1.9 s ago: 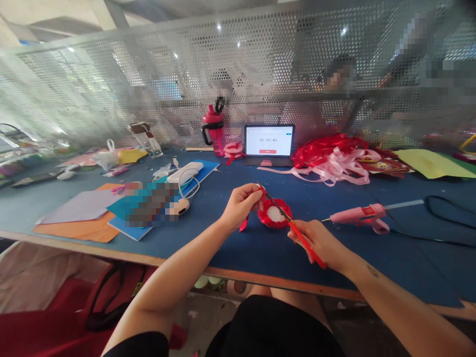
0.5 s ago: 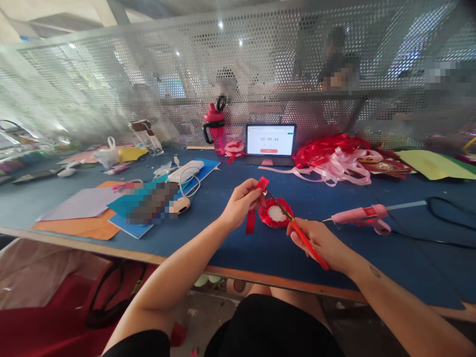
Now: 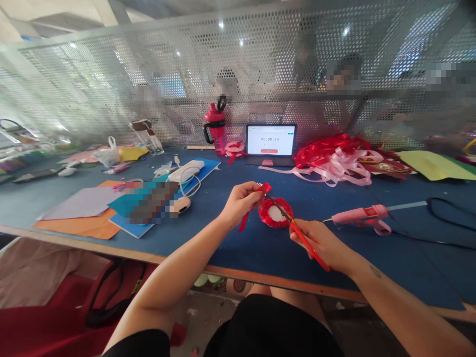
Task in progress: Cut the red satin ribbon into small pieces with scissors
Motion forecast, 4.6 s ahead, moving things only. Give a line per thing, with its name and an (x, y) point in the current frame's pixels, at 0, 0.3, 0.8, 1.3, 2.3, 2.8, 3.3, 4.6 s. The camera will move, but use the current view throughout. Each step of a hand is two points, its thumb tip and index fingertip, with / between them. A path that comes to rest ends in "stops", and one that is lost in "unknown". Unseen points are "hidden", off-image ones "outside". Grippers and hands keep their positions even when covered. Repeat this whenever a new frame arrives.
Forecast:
red-handled scissors: (294, 226) (294, 226) (294, 225) (297, 220) (294, 224) (294, 224) (294, 225) (301, 215)
red satin ribbon strip: (251, 206) (252, 206) (251, 207) (253, 204) (256, 199) (257, 199) (258, 199) (254, 195)
left hand: (264, 192)/(262, 198) (265, 193)/(262, 198) (265, 193)/(261, 198) (259, 186)/(263, 185) (265, 188)/(261, 192) (268, 189)/(260, 194) (269, 190)/(260, 195) (259, 193)/(262, 188)
right hand: (287, 233)/(298, 241) (287, 234)/(298, 242) (287, 234)/(296, 244) (290, 230)/(295, 238) (288, 233)/(294, 239) (287, 231)/(298, 240) (288, 232)/(298, 241) (294, 220)/(300, 233)

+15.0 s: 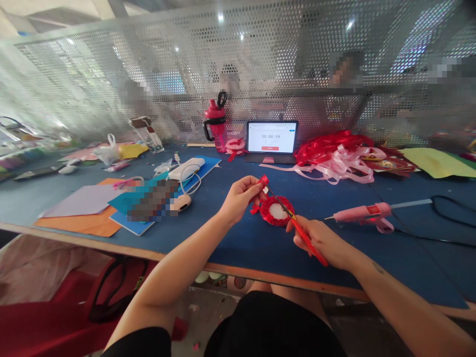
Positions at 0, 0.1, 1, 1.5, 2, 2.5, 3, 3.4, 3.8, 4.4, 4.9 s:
right hand: (291, 238)/(292, 235) (291, 237)/(292, 236) (290, 230)/(297, 239) (291, 229)/(298, 240) (293, 222)/(296, 232) (292, 231)/(292, 231) (291, 235)/(291, 232) (290, 237)/(291, 233) (290, 235)/(293, 236) (292, 230)/(297, 238) (292, 225)/(296, 234)

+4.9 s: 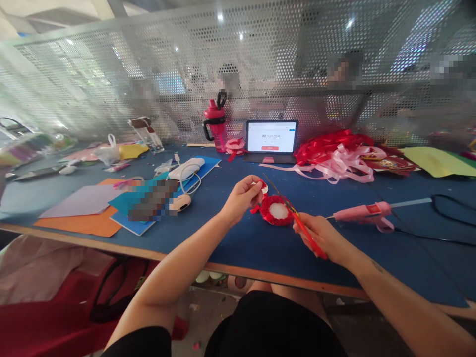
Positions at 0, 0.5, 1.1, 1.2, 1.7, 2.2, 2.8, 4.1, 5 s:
right hand: (291, 224)/(296, 233) (293, 224)/(292, 231) (290, 238)/(291, 231) (290, 239)/(291, 232) (288, 235)/(290, 236) (288, 229)/(292, 238) (290, 231)/(289, 237) (295, 235)/(293, 235) (290, 231)/(295, 239)

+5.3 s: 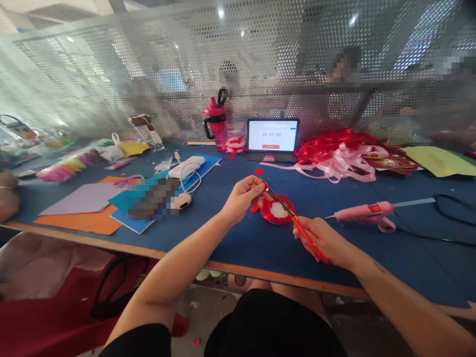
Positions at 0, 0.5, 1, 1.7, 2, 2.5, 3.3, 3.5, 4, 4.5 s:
red-handled scissors: (295, 219) (299, 212) (307, 206) (310, 206) (315, 203) stops
red satin ribbon strip: (263, 184) (250, 184) hidden hidden hidden hidden hidden hidden hidden hidden
white round disc: (258, 187) (258, 187) (258, 187) (258, 187) (258, 187) (258, 187) (257, 186) (255, 184) (247, 184) (239, 172)
left hand: (268, 184)/(262, 190) (259, 185)/(257, 185) (272, 215)/(278, 204) (270, 202)/(269, 203) (253, 190)/(252, 191) (262, 197)/(270, 196) (254, 187)/(247, 183) (254, 183)/(247, 181) (243, 179)/(245, 179) (237, 170)/(236, 172)
right hand: (294, 231)/(296, 239) (294, 219)/(296, 229) (302, 213)/(300, 224) (306, 211)/(301, 222) (312, 207)/(303, 220) stops

